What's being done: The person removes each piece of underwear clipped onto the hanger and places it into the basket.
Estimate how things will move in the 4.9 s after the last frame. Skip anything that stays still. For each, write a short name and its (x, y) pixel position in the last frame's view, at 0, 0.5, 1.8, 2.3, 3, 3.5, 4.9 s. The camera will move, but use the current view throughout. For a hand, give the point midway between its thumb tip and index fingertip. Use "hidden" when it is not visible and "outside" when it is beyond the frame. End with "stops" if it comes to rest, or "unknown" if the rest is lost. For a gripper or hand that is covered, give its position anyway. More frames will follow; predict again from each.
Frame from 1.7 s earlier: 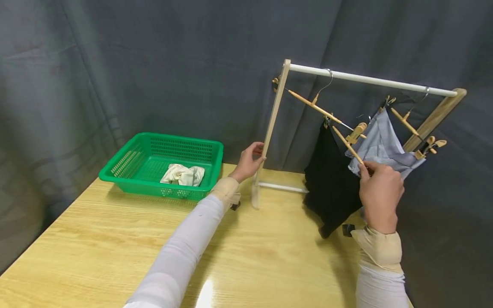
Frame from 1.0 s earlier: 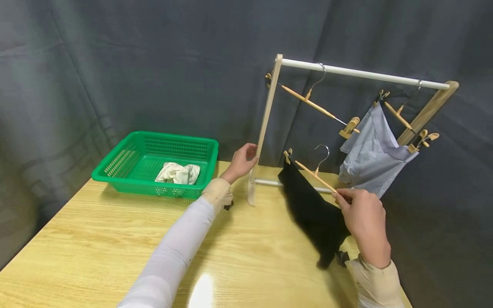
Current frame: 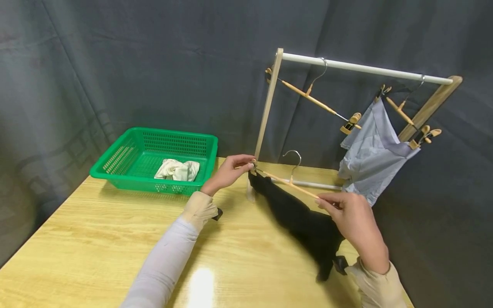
black underwear: (302, 222) (284, 207) (260, 189) (257, 188) (255, 188) (254, 188) (248, 189)
wooden clip hanger: (290, 183) (277, 170) (263, 158) (260, 157) (259, 157) (258, 157) (261, 161)
left hand: (256, 162) (237, 153) (223, 145) (219, 143) stops
right hand: (321, 201) (310, 180) (294, 165) (290, 164) (289, 164) (289, 165) (279, 169)

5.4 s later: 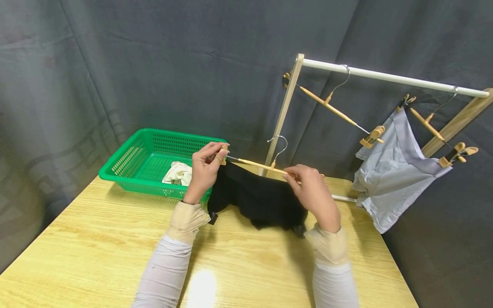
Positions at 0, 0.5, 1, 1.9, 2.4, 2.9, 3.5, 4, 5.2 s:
black underwear: (258, 199) (257, 203) (258, 214) (256, 215) (254, 214) (256, 214) (266, 209) (265, 208) (266, 212)
wooden clip hanger: (273, 169) (273, 168) (273, 168) (267, 171) (264, 172) (265, 172) (257, 166) stops
left hand: (229, 148) (230, 148) (231, 148) (259, 167) (256, 173) (257, 172) (249, 167) stops
right hand: (286, 175) (284, 172) (283, 173) (278, 176) (275, 177) (276, 175) (308, 163) (306, 163) (308, 169)

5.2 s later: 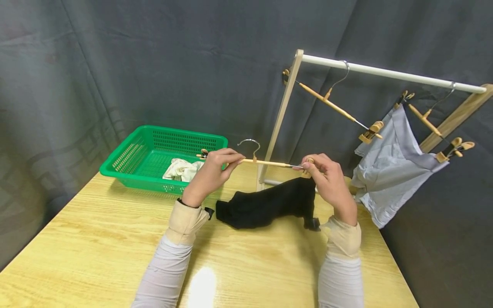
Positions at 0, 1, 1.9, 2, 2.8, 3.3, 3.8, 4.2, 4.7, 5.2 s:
black underwear: (266, 205) (266, 215) (266, 215) (266, 215) (266, 215) (276, 218) (275, 229) (273, 229) (269, 233) (268, 227)
wooden clip hanger: (255, 161) (258, 163) (267, 170) (268, 169) (288, 164) (289, 164) (289, 165) (291, 165) stops
left hand: (247, 162) (249, 164) (260, 169) (261, 169) (279, 193) (269, 221) (265, 222) (271, 211) (269, 221) (272, 212)
right hand: (307, 165) (298, 161) (273, 173) (274, 173) (293, 168) (294, 168) (294, 168) (295, 169) (297, 169) (299, 169)

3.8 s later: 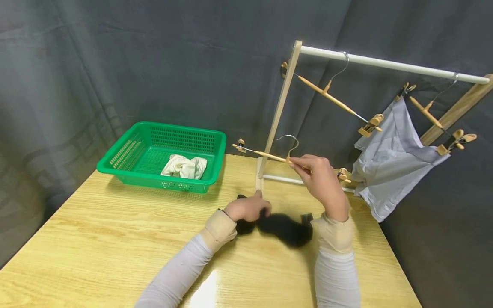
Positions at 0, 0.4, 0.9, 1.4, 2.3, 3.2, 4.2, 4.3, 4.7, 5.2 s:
black underwear: (273, 226) (271, 225) (267, 230) (266, 224) (265, 226) (250, 212) (240, 188) (238, 184) (233, 177) (226, 171)
wooden clip hanger: (288, 160) (289, 160) (290, 161) (293, 161) (307, 166) (312, 169) (320, 171) (320, 171) (322, 171) (326, 172)
left hand: (264, 217) (270, 207) (268, 217) (271, 207) (272, 205) (255, 183) (239, 162) (237, 160) (229, 154) (219, 149)
right hand: (292, 164) (294, 165) (296, 164) (298, 164) (313, 170) (319, 173) (327, 174) (327, 174) (329, 174) (332, 175)

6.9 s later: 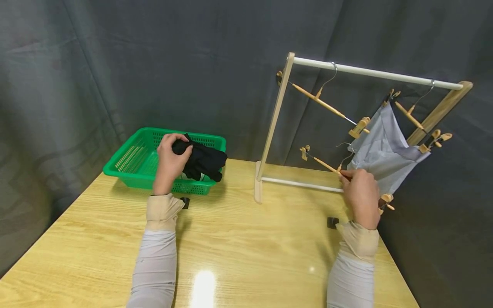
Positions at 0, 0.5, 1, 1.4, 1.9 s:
black underwear: (201, 159) (192, 157) (192, 165) stops
wooden clip hanger: (339, 173) (346, 170) (355, 159) (362, 148) (372, 128)
left hand: (191, 143) (179, 142) (180, 149) (182, 151) (183, 151)
right hand: (345, 174) (354, 171) (364, 161) (370, 149) (383, 130)

